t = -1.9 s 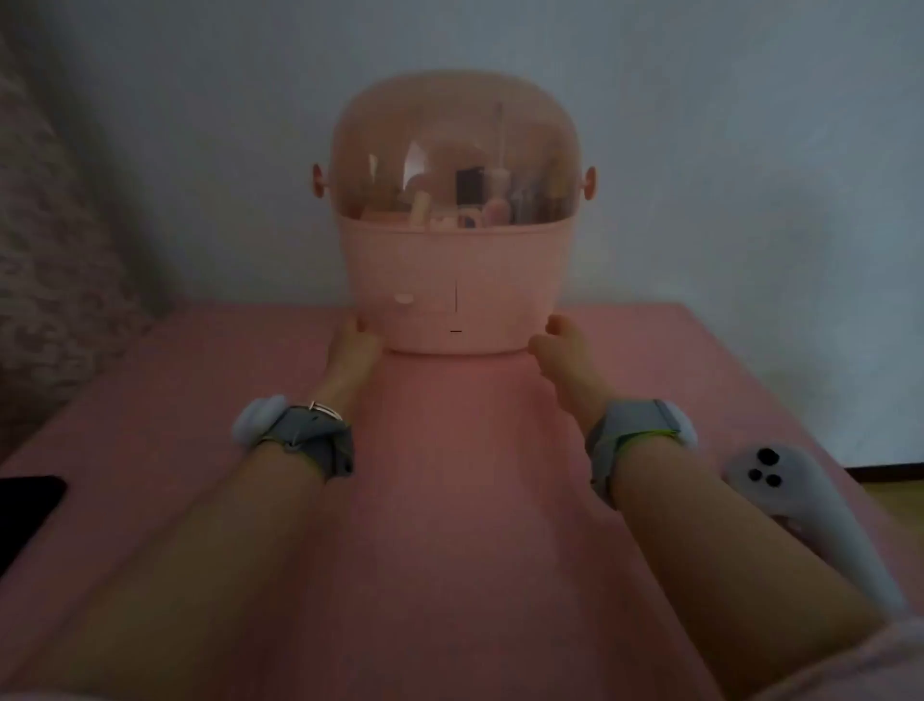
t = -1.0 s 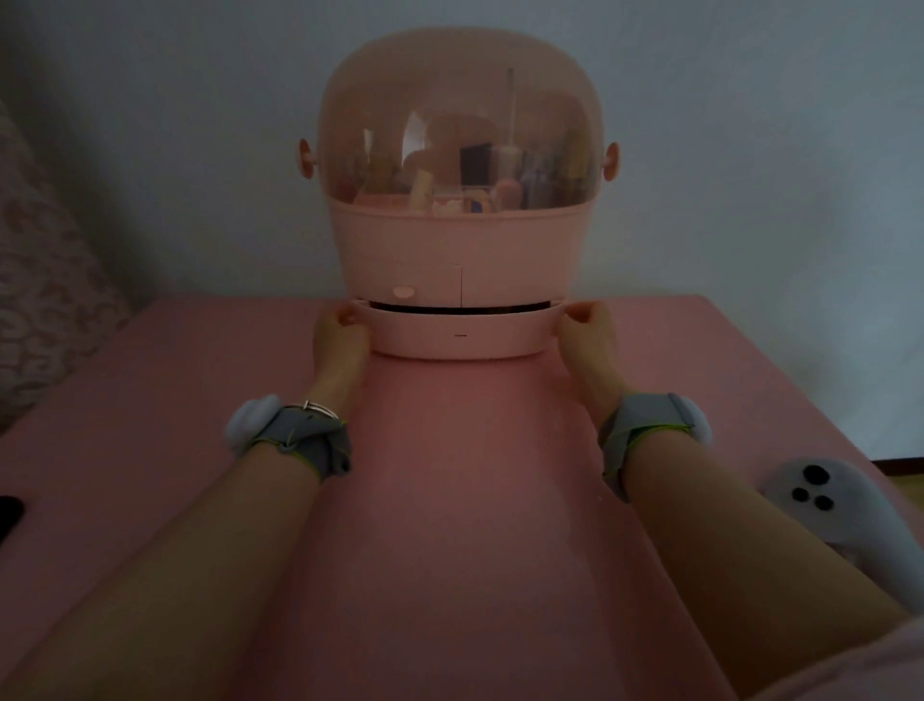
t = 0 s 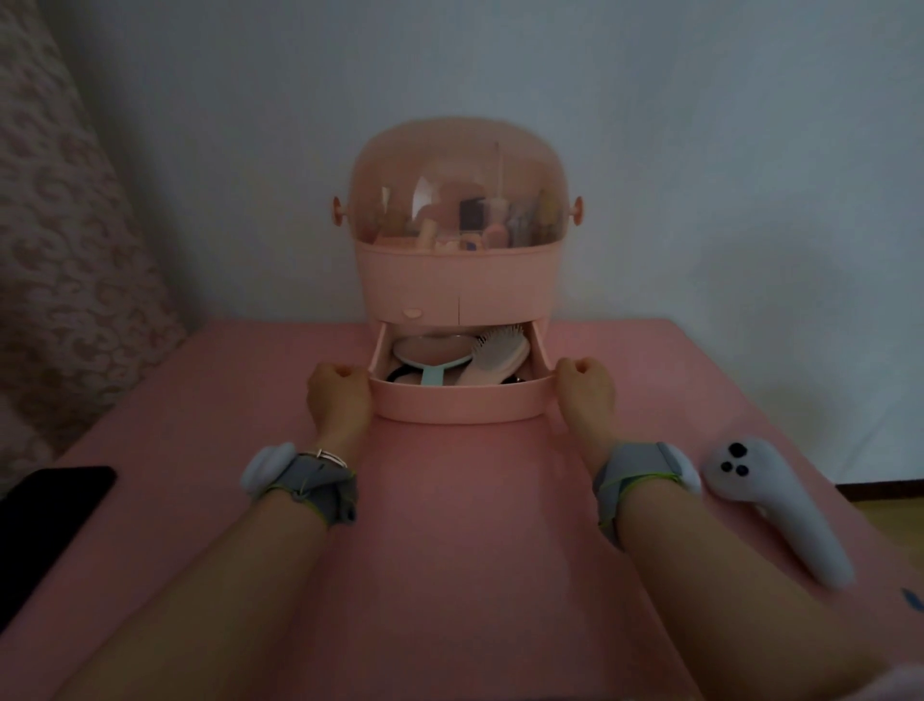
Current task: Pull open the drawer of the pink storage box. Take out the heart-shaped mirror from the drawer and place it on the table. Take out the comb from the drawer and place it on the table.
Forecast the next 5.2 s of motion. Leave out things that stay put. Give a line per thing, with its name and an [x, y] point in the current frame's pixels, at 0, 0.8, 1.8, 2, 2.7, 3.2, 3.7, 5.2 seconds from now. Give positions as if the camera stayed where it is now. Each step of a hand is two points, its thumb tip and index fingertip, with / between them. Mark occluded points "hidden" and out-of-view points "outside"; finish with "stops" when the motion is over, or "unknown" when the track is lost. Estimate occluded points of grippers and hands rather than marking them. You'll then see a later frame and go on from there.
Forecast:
heart-shaped mirror with teal handle: [435, 357] [452, 351] [453, 349] [460, 352] [458, 432] [452, 480] [457, 486] [463, 482]
left hand: [357, 369]/[351, 375] [439, 367]/[425, 355] [417, 351]/[408, 336] [436, 365]/[426, 331] [447, 446]/[424, 429] [411, 491]/[417, 484] [417, 489]/[420, 492] [418, 352]/[430, 341]
right hand: [565, 363]/[557, 374] [518, 344]/[509, 350] [495, 358]/[484, 370] [470, 364]/[457, 387] [475, 457]/[476, 463] [467, 507]/[465, 513] [468, 510]/[469, 515] [501, 351]/[494, 357]

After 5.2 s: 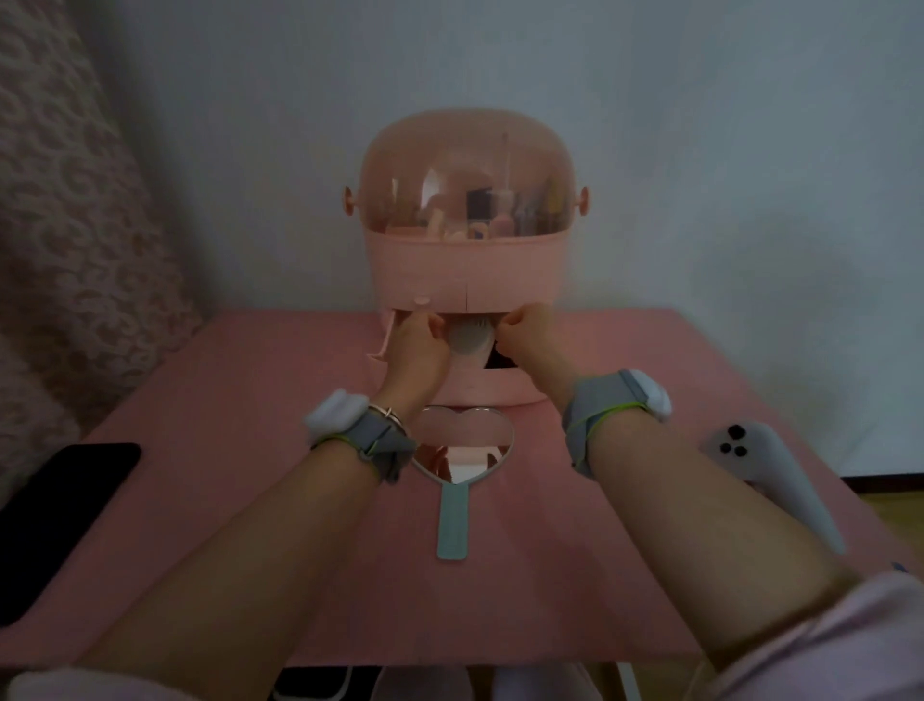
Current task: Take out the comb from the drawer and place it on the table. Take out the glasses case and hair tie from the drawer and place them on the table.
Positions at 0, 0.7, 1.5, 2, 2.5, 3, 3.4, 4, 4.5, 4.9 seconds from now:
pink hairbrush: [469, 341] [467, 335] [484, 332] [527, 353] [557, 419] [564, 462] [562, 459] [566, 467] stops
left hand: [427, 336]/[438, 325] [447, 351]/[442, 354] unknown
right hand: [508, 336]/[501, 341] [474, 354]/[481, 350] [487, 317]/[485, 317] [537, 376]/[546, 375] [569, 456]/[579, 450] [576, 491]/[602, 495] [572, 491]/[602, 496] [550, 346]/[555, 367] [503, 342]/[517, 329] [486, 356]/[501, 343]

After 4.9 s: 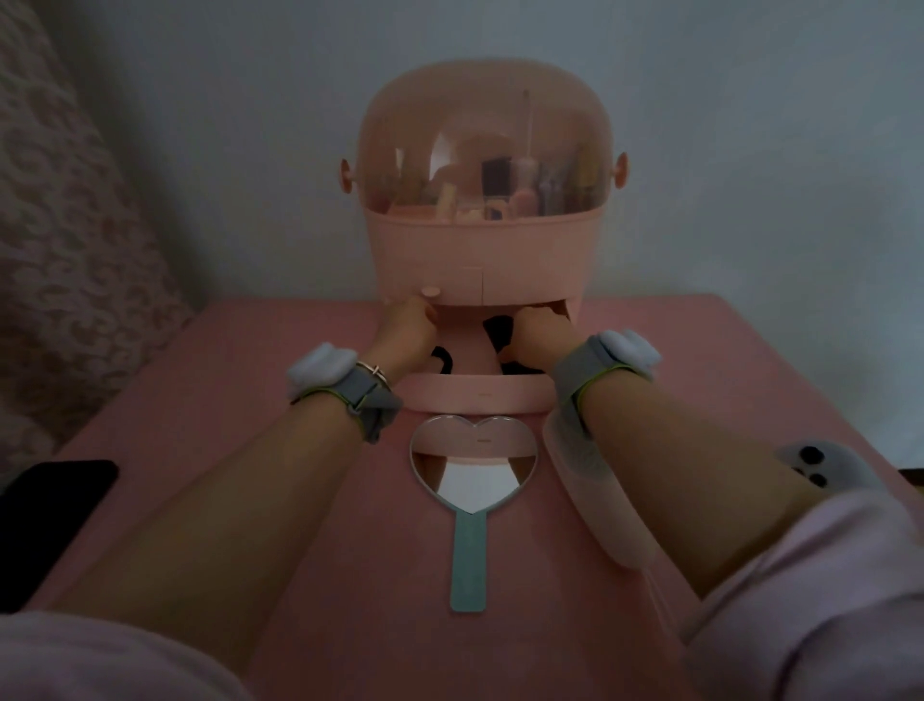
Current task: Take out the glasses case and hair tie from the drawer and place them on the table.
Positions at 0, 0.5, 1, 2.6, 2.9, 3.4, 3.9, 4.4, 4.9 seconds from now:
dark brown wooden comb: [502, 341] [490, 339] [490, 337] [558, 467] [622, 494] [672, 527] [711, 553] [741, 611] [741, 611]
black hair tie: [440, 360] [440, 360] hidden hidden hidden [489, 450] [489, 454] [461, 456] [413, 485]
black hair tie with pearl: hidden hidden hidden [589, 482] [624, 506] [663, 528] [697, 548] [678, 515] [545, 527]
left hand: [418, 330]/[437, 329] [437, 355]/[441, 351] [446, 360]/[442, 361] [460, 399]/[469, 404] [465, 434]/[475, 427] [471, 452]/[489, 441] [467, 458]/[484, 459] [442, 463]/[459, 460] [402, 483]/[406, 484]
right hand: [505, 354]/[521, 339] [492, 375]/[510, 347] [491, 358]/[507, 343] [551, 415]/[563, 425] [589, 426]/[618, 446] unknown

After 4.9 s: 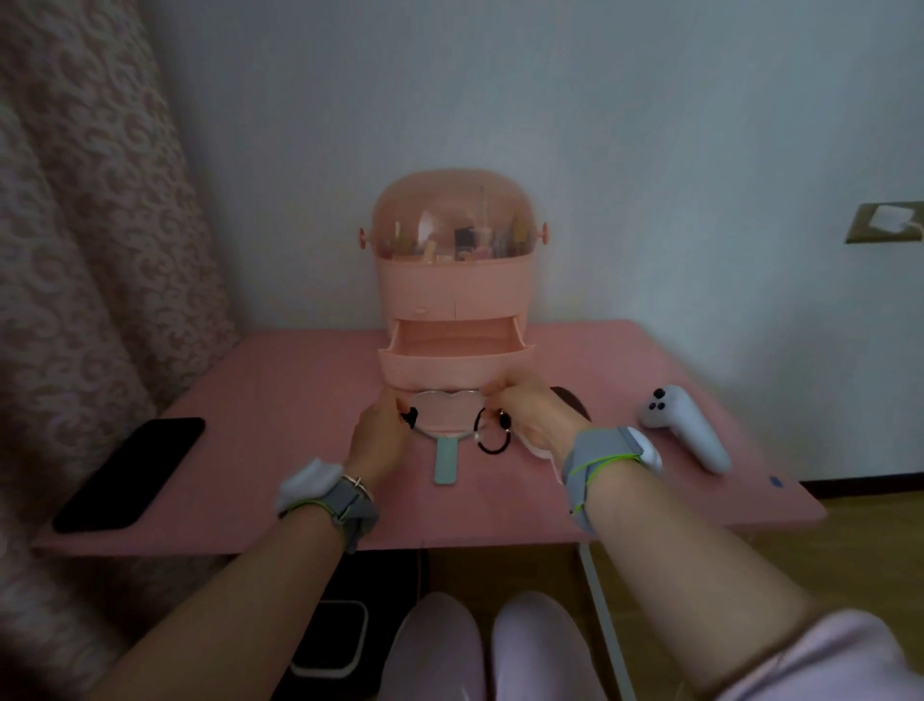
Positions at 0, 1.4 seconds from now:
black hair tie: [410, 418] [426, 437]
black hair tie with pearl: [492, 431] [481, 446]
left hand: [404, 415]/[406, 413] [419, 436]/[411, 438]
right hand: [493, 411]/[484, 399] [488, 429]/[484, 437]

